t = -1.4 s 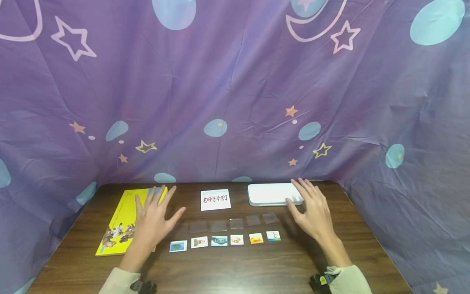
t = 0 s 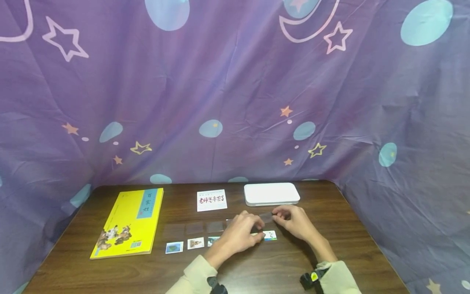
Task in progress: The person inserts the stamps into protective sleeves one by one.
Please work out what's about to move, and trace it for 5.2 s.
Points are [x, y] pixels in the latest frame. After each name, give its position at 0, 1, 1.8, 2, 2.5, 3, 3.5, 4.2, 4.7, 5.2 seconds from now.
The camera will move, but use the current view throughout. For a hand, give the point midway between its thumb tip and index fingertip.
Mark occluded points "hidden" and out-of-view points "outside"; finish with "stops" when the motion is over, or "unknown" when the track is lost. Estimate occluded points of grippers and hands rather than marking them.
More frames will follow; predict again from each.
white stamp with blue-green stripe: [269, 235] [269, 235] [271, 237] [271, 236] [272, 232] [253, 220] [231, 221] stops
clear plastic stamp sleeve: [267, 217] [266, 217] [267, 218] [267, 217] [269, 212] [269, 212] [251, 220] [247, 224] [245, 226] [244, 227]
left hand: [271, 229] [276, 231] [277, 235] [277, 233] [277, 226] [257, 216] [238, 217] [236, 223] stops
right hand: [278, 213] [276, 215] [276, 217] [277, 215] [279, 210] [279, 207] [260, 217] [255, 220] [254, 224] [253, 226]

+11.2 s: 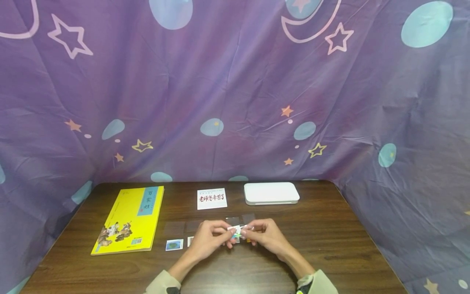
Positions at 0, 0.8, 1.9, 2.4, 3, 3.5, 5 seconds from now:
clear plastic stamp sleeve: [245, 231] [245, 231] [245, 232] [245, 233] [243, 232] [241, 232] [237, 226]

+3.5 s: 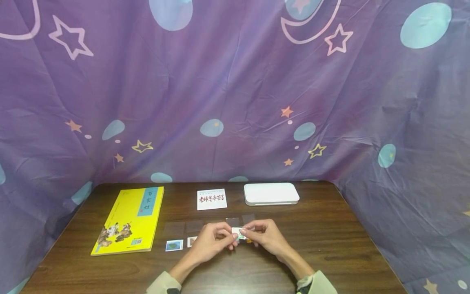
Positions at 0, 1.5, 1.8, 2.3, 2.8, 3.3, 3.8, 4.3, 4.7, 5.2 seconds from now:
left hand: [243, 234] [238, 223] [239, 224] [239, 225] [238, 225] [238, 225] [239, 225] [239, 226] [241, 227] [249, 228]

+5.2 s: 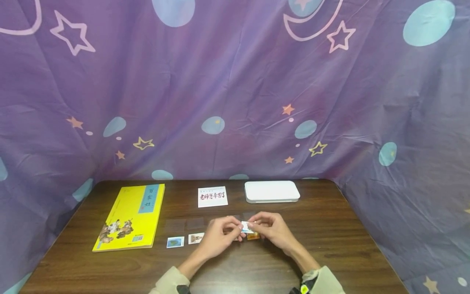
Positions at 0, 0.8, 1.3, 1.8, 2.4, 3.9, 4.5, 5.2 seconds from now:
white stamp with blue-green stripe: [247, 227] [268, 230] [269, 231] [269, 231] [269, 231] hidden hidden hidden
clear plastic stamp sleeve: [247, 227] [268, 230] [269, 231] [269, 231] [269, 231] hidden hidden hidden
orange and yellow stamp: [253, 236] [253, 234] [254, 234] [254, 237] [237, 230] [227, 226] stops
clear plastic stamp sleeve: [250, 215] [250, 215] [250, 215] [250, 215] [249, 216] [243, 225] [243, 230] [243, 230]
left hand: [250, 226] [259, 232] [261, 231] [262, 237] [243, 224] [232, 222] stops
right hand: [255, 222] [275, 225] [275, 224] [274, 224] [259, 213] [250, 225] stops

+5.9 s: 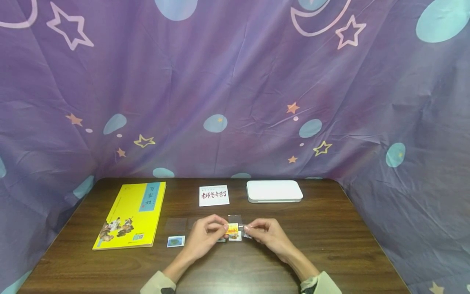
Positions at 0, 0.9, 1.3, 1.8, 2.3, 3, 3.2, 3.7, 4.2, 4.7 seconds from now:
orange and yellow stamp: [231, 229] [232, 231] [232, 231] [234, 232] [234, 233] [234, 233] [235, 235] [236, 235] stops
left hand: [235, 224] [236, 226] [236, 227] [238, 228] [239, 229] [240, 230] stops

